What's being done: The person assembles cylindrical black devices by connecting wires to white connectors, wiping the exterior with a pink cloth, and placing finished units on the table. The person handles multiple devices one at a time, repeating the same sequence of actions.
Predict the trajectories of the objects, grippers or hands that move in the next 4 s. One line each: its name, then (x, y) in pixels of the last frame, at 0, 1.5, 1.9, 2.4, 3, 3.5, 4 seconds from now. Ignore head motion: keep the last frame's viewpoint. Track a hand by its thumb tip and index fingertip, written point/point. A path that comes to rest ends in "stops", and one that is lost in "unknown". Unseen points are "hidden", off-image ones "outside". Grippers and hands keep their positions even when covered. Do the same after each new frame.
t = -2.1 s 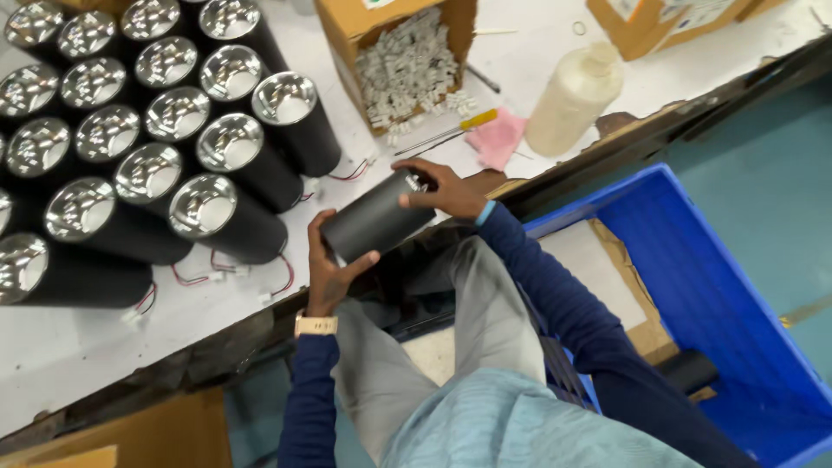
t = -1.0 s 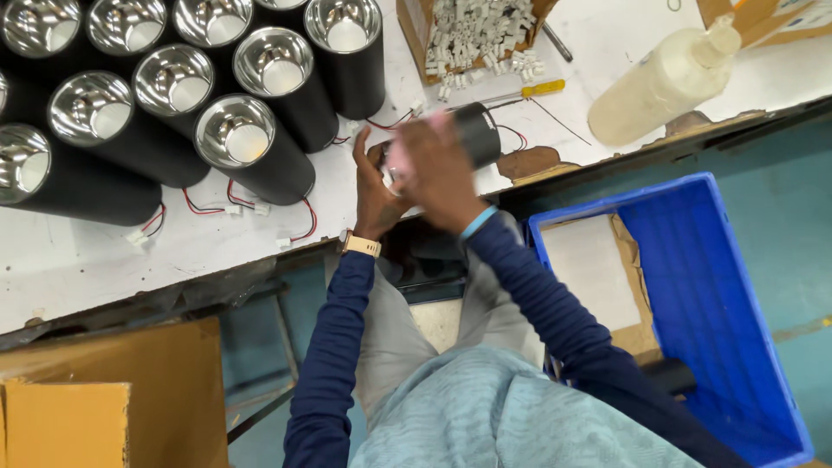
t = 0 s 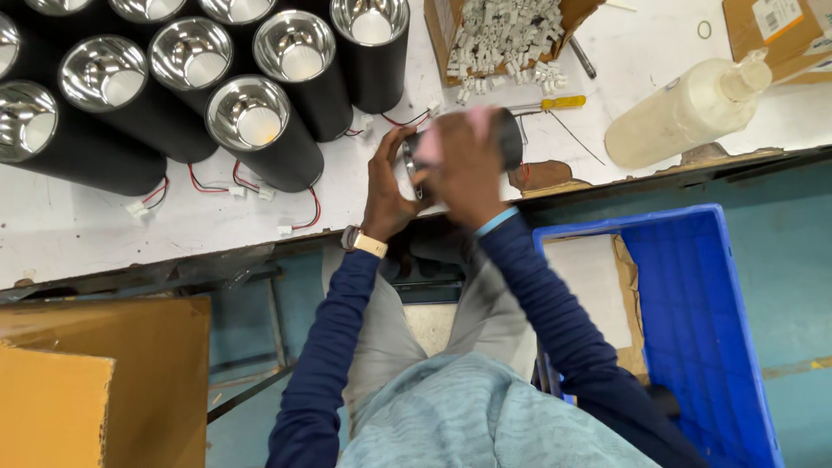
black cylindrical lamp: (463, 151) (468, 155) (463, 151) (456, 151) (451, 162) stops
pink cloth: (452, 135) (439, 144) (509, 122) (504, 126) (470, 139) (477, 134) (481, 133)
left hand: (440, 197)/(398, 129) (436, 191)/(398, 127) (439, 197)/(401, 123) (436, 199)/(387, 121) (425, 195)/(379, 121) (430, 199)/(390, 126) (434, 207)/(392, 126)
right hand: (418, 170)/(438, 124) (403, 186)/(427, 135) (469, 141)/(498, 102) (470, 139)/(497, 107) (461, 133)/(478, 112) (461, 140)/(485, 107) (451, 147)/(477, 112)

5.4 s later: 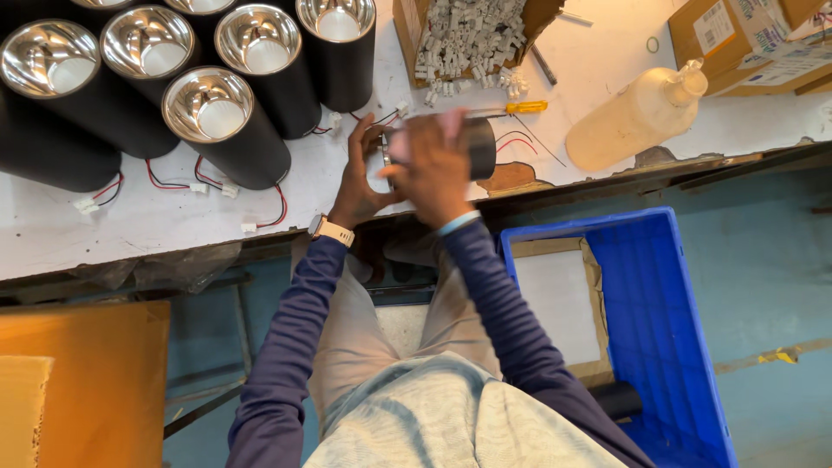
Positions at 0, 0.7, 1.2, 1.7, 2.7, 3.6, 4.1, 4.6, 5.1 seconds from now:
black cylindrical lamp: (442, 152) (450, 169) (398, 157) (365, 181) (368, 187) stops
pink cloth: (422, 137) (558, 133) (533, 136) (533, 142) (535, 160) stops
small white wire connector: hidden hidden hidden hidden (442, 200) (415, 190) (413, 196) (414, 203) (412, 203)
left hand: (414, 188)/(372, 117) (458, 206)/(455, 142) (423, 191)/(407, 129) (411, 209)/(324, 164) (363, 207)/(382, 190) (380, 204)/(381, 195) (390, 211)/(388, 198) (385, 195)/(381, 187) (395, 202)/(385, 196)
right hand: (378, 170)/(409, 123) (546, 134)/(570, 118) (526, 148)/(544, 121) (512, 89)/(520, 87) (440, 202)/(436, 185) (412, 195)/(405, 182) (410, 203)/(408, 183) (415, 199)/(411, 188) (408, 200)/(407, 187)

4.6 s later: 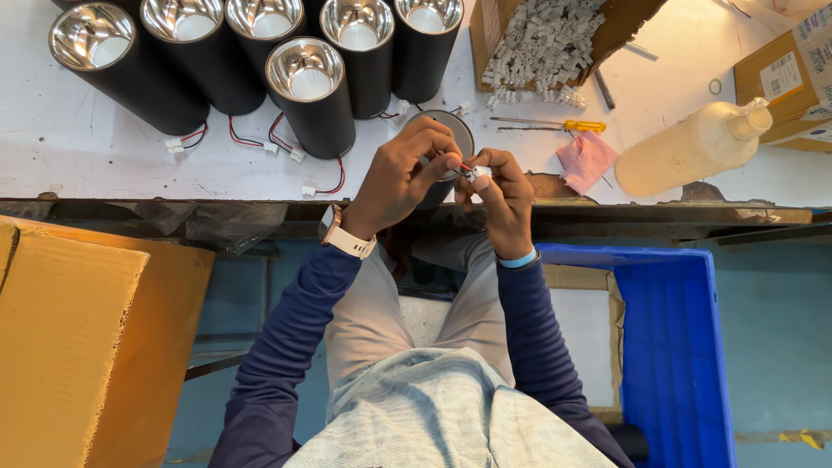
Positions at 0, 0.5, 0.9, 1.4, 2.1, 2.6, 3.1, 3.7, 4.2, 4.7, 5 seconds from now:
black cylindrical lamp: (437, 153) (437, 153) (437, 153) (443, 146) (436, 156) (436, 148) (440, 150) (349, 179) (260, 205) (230, 90) (222, 81)
pink cloth: (586, 160) (586, 160) (584, 146) (509, 116) (434, 110) (404, 119) (465, 110) (510, 155) (510, 163) stops
small white wire connector: (480, 174) (476, 175) (446, 189) (460, 184) (451, 197) (427, 204) (451, 202) (400, 223) hidden hidden hidden
left hand: (458, 159)/(452, 155) (465, 168)/(455, 163) (437, 188)/(389, 112) (455, 198)/(422, 124) (448, 199)/(418, 127) (451, 194)/(413, 127) (454, 196)/(417, 124) (391, 212)/(331, 167) (195, 205)/(261, 171) (200, 124)/(278, 121) (206, 120)/(276, 114)
right hand: (478, 174)/(474, 165) (470, 176)/(470, 163) (554, 154)/(574, 137) (524, 133)/(527, 114) (447, 124)/(427, 98) (418, 137)/(398, 131) (489, 135)/(483, 122) (523, 160)/(526, 147) (523, 167)/(524, 155) stops

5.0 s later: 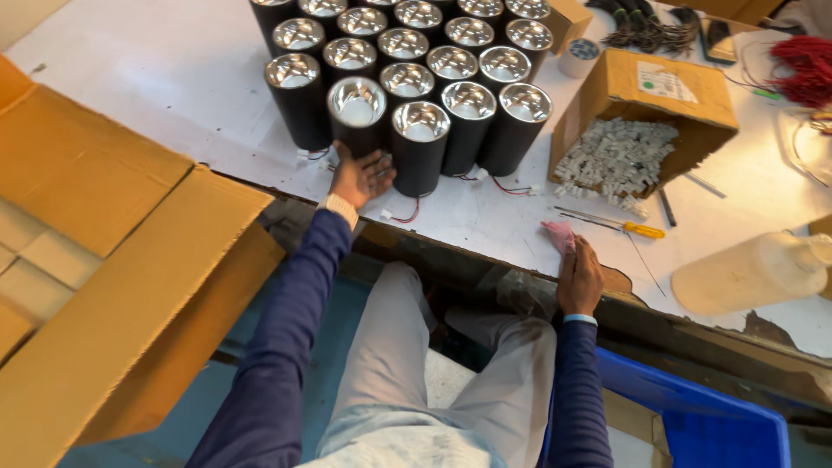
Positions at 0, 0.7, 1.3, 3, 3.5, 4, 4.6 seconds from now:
black cylindrical lamp: (358, 120) (353, 154) (355, 122) stops
black cylindrical lamp: hidden hidden hidden outside outside outside (575, 271)
pink cloth: (559, 235) (561, 240) (557, 242) outside outside outside (564, 330)
left hand: (335, 142)/(382, 155) (381, 178)/(327, 144) (406, 174)/(320, 122) (459, 268)/(453, 269) (433, 241)/(420, 245) (395, 220)/(417, 218) (557, 307)/(550, 248)
right hand: (571, 248)/(574, 239) (571, 254)/(573, 244) (570, 256)/(571, 244) outside outside outside (574, 318)/(572, 294)

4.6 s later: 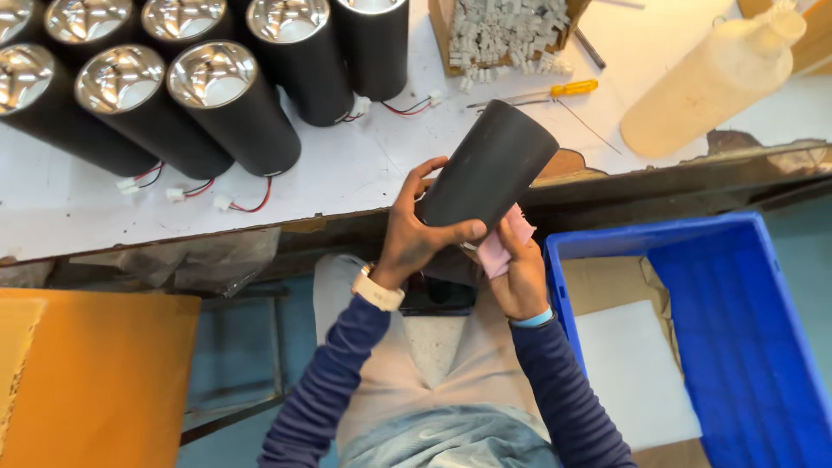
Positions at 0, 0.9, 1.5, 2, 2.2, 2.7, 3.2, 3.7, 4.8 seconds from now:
black cylindrical lamp: (487, 172) (460, 128) (455, 139) (467, 140) (457, 135) (459, 121) (457, 123) (462, 132) (460, 135)
pink cloth: (504, 242) (415, 128) (465, 114) (423, 130) (483, 107) (420, 124) (415, 124) (404, 130) (403, 138)
left hand: (479, 231)/(446, 161) (438, 172)/(389, 102) (435, 193)/(396, 98) (438, 163)/(395, 83) (433, 194)/(390, 91) (430, 169)/(398, 107) (428, 170)/(392, 106) (430, 160)/(383, 94) (430, 168)/(387, 96)
right hand: (508, 224)/(496, 197) (414, 162)/(409, 116) (426, 145)/(451, 94) (387, 171)/(427, 102) (442, 136)/(469, 86) (403, 149)/(420, 97) (396, 144)/(417, 98) (386, 165)/(411, 101) (378, 176)/(411, 110)

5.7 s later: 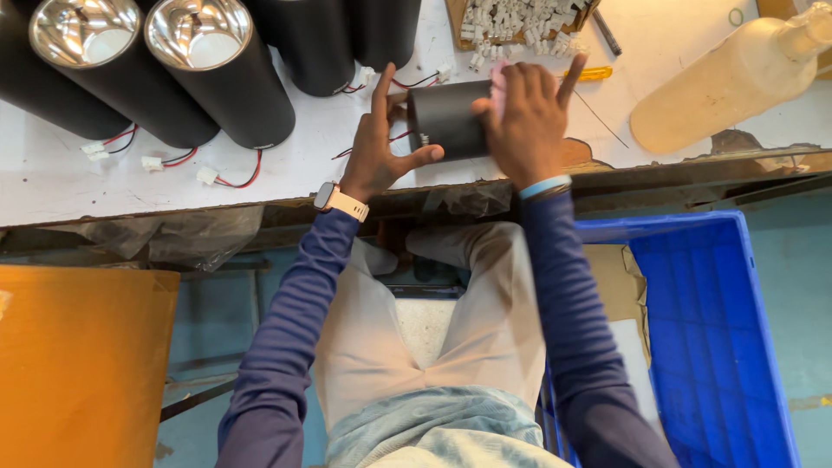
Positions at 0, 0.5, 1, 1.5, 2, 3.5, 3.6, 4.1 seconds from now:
black cylindrical lamp: (474, 118) (467, 118) (471, 137) (518, 143) (594, 135) (397, 178) stops
pink cloth: (507, 86) (498, 70) (474, 79) (648, 156) hidden (764, 127) stops
small white wire connector: hidden hidden hidden hidden hidden (484, 82) (481, 97) (409, 139)
left hand: (442, 162)/(391, 67) (440, 169)/(398, 78) (437, 174)/(404, 92) (482, 155)/(460, 57) (457, 133)/(400, 41) (322, 160)/(334, 150) (325, 158)/(327, 153) (390, 172)/(381, 165)
right hand: (470, 102)/(494, 72) (476, 91)/(497, 58) (462, 75)/(476, 68) (682, 153)/(656, 134) (794, 128)/(809, 114) (467, 87)/(481, 76) (466, 103)/(482, 90) (400, 147)/(409, 132)

